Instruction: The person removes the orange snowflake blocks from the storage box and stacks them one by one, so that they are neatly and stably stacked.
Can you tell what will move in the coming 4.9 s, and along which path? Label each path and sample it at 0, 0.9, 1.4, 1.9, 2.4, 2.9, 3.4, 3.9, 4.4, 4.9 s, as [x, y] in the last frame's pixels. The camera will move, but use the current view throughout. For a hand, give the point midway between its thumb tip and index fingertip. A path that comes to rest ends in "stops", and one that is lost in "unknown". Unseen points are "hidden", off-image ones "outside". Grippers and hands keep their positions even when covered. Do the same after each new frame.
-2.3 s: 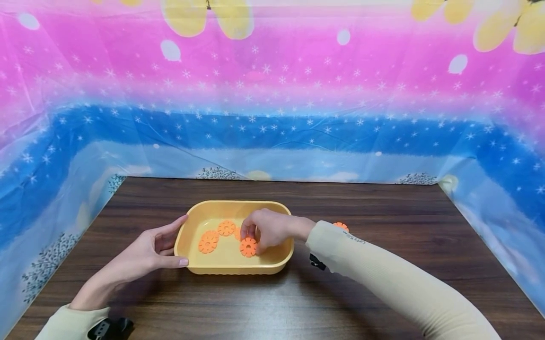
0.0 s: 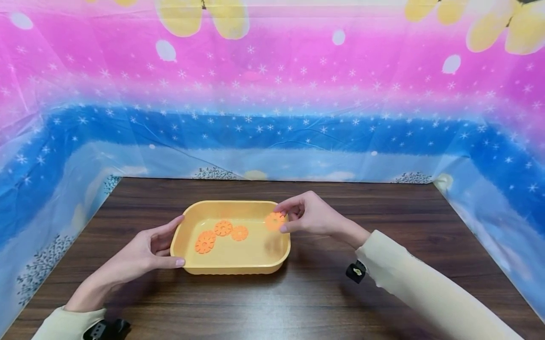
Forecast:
orange snowflake block: [275, 222] [315, 221] [335, 226] stops
right hand: [272, 219] [311, 218] [330, 223] [332, 225] [331, 226] [331, 225] [331, 226] [331, 226] [332, 225] [318, 221]

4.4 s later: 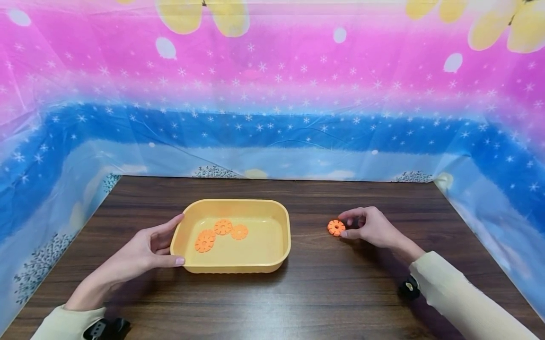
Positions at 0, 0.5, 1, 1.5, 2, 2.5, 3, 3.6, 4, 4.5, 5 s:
right hand: [332, 224] [318, 220] [286, 219] [254, 218] [237, 222] [236, 229] [237, 231] [239, 235] stops

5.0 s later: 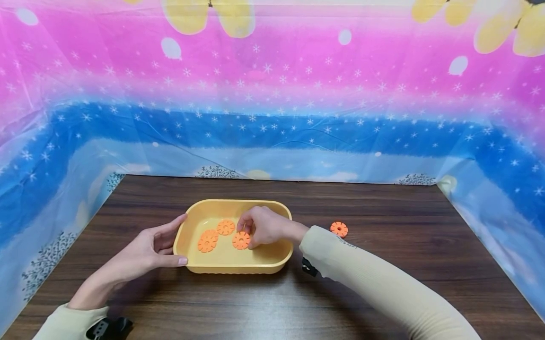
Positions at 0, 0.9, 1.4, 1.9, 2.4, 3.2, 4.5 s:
orange snowflake block: [242, 240] [239, 238] [240, 233] [249, 228] [266, 222] [305, 220] [339, 228]
right hand: [241, 238] [239, 235] [240, 230] [247, 226] [264, 219] [302, 218] [334, 224]

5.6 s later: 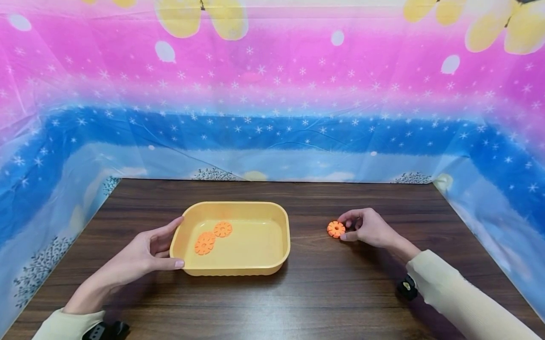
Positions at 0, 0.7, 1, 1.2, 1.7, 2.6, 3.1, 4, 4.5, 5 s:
orange snowflake block: [222, 230] [222, 230] [222, 230] [222, 230] [222, 230] [223, 228] [228, 237] stops
right hand: [332, 227] [331, 218] [315, 214] [293, 212] [240, 222] [223, 229] [226, 235] stops

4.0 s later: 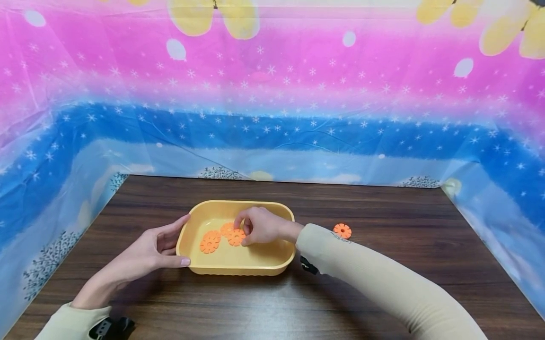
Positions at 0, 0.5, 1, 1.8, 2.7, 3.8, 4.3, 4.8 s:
orange snowflake block: [236, 237] [233, 239] [234, 239] [236, 238] [238, 236] [258, 228] [277, 225] [294, 224]
right hand: [236, 234] [232, 235] [233, 237] [234, 236] [238, 232] [256, 226] [273, 222] [289, 222]

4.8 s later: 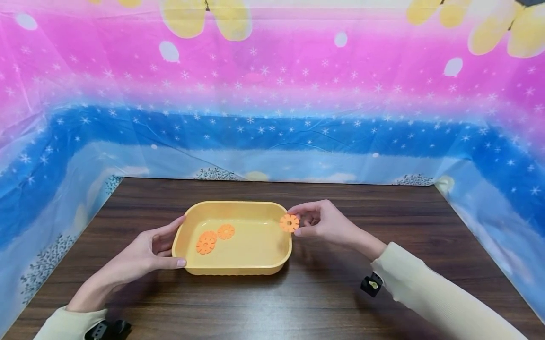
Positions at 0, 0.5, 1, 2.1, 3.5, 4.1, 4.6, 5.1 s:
orange snowflake block: [290, 223] [308, 221] [326, 222] [338, 228] [336, 229] [336, 229] [336, 229] hidden
right hand: [285, 222] [303, 219] [320, 221] [333, 226] [334, 223] [304, 205] [253, 213] [219, 221]

